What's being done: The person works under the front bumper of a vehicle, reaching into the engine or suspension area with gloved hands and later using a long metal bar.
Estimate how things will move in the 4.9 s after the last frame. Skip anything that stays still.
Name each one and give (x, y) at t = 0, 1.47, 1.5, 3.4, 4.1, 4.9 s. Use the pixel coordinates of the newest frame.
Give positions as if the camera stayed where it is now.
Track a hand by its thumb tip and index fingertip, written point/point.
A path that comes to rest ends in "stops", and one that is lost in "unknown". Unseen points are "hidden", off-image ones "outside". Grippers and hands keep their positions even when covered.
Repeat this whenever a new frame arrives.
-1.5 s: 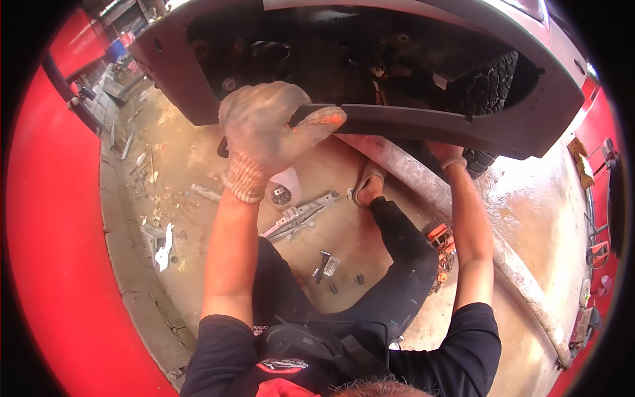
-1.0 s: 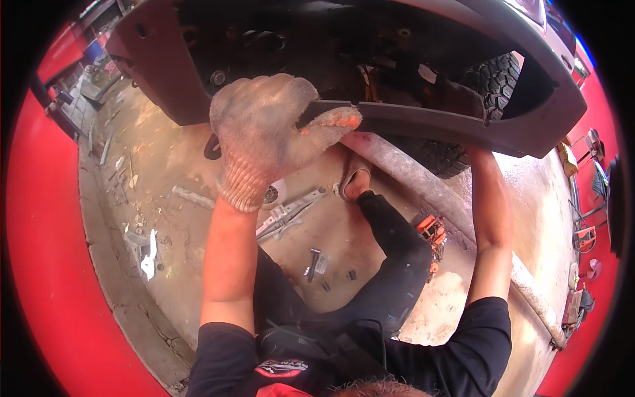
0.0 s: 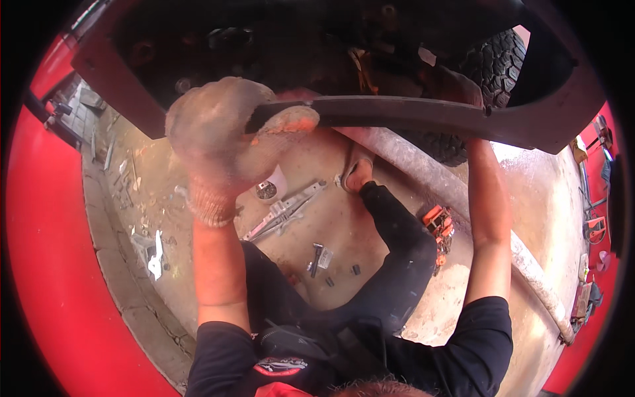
long dark metal wrench bar: (349, 161) (349, 161) (349, 161) (321, 173) (286, 196) (269, 226)
left hand: (301, 117)/(268, 99) (298, 104)/(268, 93) (290, 106)/(263, 96) (323, 204)/(320, 204) (310, 191)/(307, 189) (295, 201)/(295, 196)
right hand: (426, 77)/(427, 70) (398, 109)/(403, 95) (392, 111)/(397, 98) (329, 166)/(321, 165) (386, 123)/(373, 131) (356, 101)/(352, 104)

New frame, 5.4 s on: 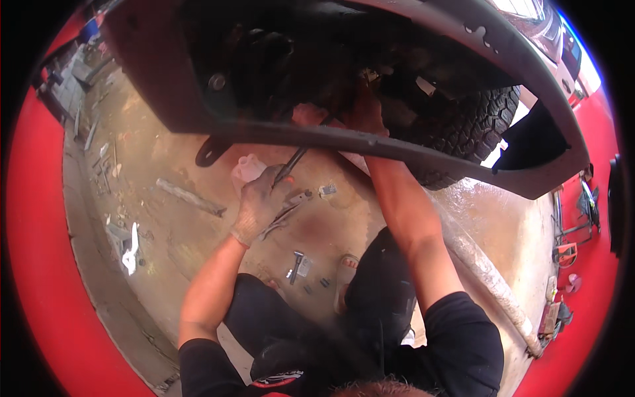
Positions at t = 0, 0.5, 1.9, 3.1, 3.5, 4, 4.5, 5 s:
long dark metal wrench bar: (295, 159) (305, 162) (253, 270) (252, 271) (254, 268) (249, 268) (250, 268) (263, 257)
left hand: (288, 182)/(284, 168) (288, 185)/(281, 183) (233, 273)/(230, 267) (227, 281)/(222, 272) (226, 280)/(222, 273) (224, 282)/(218, 274) (224, 281)/(219, 273) (232, 270)/(228, 263)
right hand: (357, 73)/(343, 64) (321, 92)/(332, 79) (311, 266)/(314, 262) (359, 84)/(344, 76) (358, 70)/(345, 60) (344, 70)/(341, 65) (329, 80)/(331, 75) (326, 93)/(326, 81)

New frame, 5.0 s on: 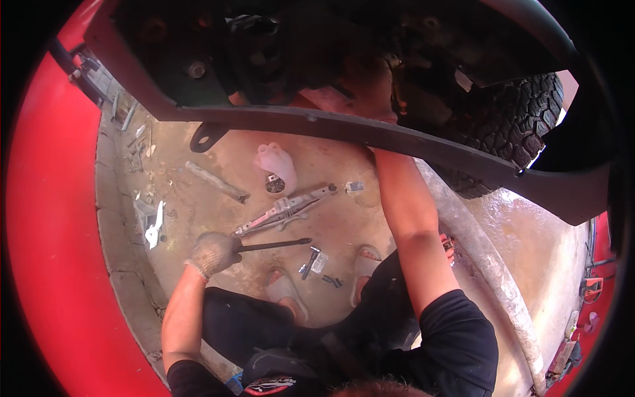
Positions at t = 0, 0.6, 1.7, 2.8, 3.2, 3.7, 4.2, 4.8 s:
long dark metal wrench bar: (266, 246) (283, 168) (301, 167) (343, 151) (357, 154) (360, 159) (348, 148) (321, 145)
left hand: (236, 255)/(234, 247) (259, 214)/(251, 210) (263, 216)/(255, 208) (345, 167)/(339, 166) (363, 154)/(358, 150) (342, 172)/(340, 160) (354, 161)/(349, 170) (321, 192)/(309, 185)
right hand: (339, 77)/(338, 64) (349, 82)/(334, 78) (323, 88)/(315, 79) (343, 70)/(345, 56) (348, 63)/(355, 53) (334, 66)/(340, 47) (347, 69)/(352, 55) (344, 60)/(339, 58)

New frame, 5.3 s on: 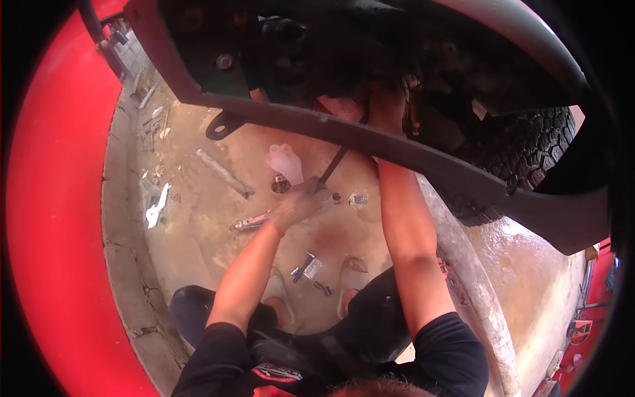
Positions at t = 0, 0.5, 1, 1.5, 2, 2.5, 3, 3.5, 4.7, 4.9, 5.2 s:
long dark metal wrench bar: (341, 154) (343, 155) (332, 151) (310, 143) (349, 158) (294, 140) (349, 157) (326, 153) (327, 155) (334, 151) (300, 141)
left hand: (325, 192)/(321, 187) (353, 167)/(347, 168) (322, 182)/(313, 183) (288, 181)/(275, 174) (341, 189)/(338, 189) (285, 173)/(272, 159) (348, 192)/(342, 187) (329, 192)/(324, 185) (324, 185)/(320, 186) (323, 195)/(310, 188) (282, 177)/(273, 162)
right hand: (371, 73)/(364, 70) (365, 72)/(368, 67) (359, 75)/(360, 69) (369, 62)/(364, 59) (359, 73)/(359, 69) (368, 61)/(361, 54) (358, 73)/(366, 64) (353, 71)/(357, 68) (348, 63)/(351, 62) (365, 69)/(366, 68) (348, 65)/(348, 52)

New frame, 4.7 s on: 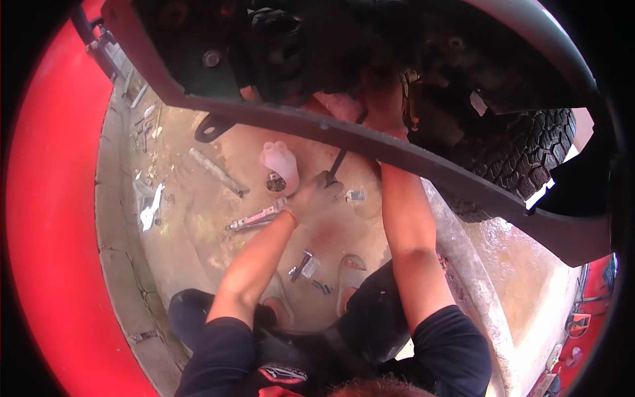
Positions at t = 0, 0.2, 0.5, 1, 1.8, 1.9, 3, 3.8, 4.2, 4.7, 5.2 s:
long dark metal wrench bar: (341, 156) (349, 152) (319, 142) (368, 162) (367, 161) (361, 159) (361, 158) (331, 146) (354, 156) (351, 154) (318, 140)
left hand: (338, 186)/(334, 186) (338, 197)/(324, 189) (301, 179)/(290, 163) (364, 185)/(361, 181) (370, 182)/(366, 182) (363, 182)/(360, 183) (357, 195)/(352, 197) (308, 178)/(297, 165) (351, 188)/(345, 186) (350, 189)/(339, 191) (291, 184)/(287, 164)
right hand: (366, 64)/(368, 63) (383, 71)/(383, 69) (367, 66)/(366, 53) (383, 75)/(389, 73) (386, 78)/(390, 71) (383, 76)/(386, 70) (379, 73)/(380, 71) (395, 61)/(385, 61) (367, 68)/(373, 67) (373, 67)/(380, 66) (378, 61)/(376, 55)

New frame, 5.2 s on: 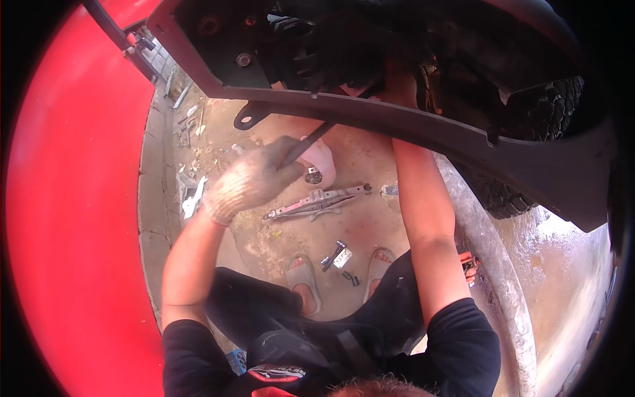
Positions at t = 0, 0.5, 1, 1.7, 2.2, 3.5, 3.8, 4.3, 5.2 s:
long dark metal wrench bar: (326, 127) (371, 146) (331, 127) (382, 152) hidden (326, 129) (373, 145) (385, 157) (369, 143)
left hand: (303, 167)/(300, 150) (370, 181)/(366, 187) (307, 162)/(303, 146) (391, 172)/(390, 171) (400, 144)/(398, 139) (305, 169)/(299, 159) (361, 189)/(356, 187) (387, 165)/(381, 167) (357, 190)/(349, 186)
right hand: (383, 52)/(382, 48) (383, 61)/(383, 67) (387, 52)/(375, 51) (378, 70)/(379, 58) (388, 68)/(392, 57) (392, 54)/(382, 53) (395, 61)/(393, 62) (383, 65)/(390, 58) (385, 63)/(389, 59)

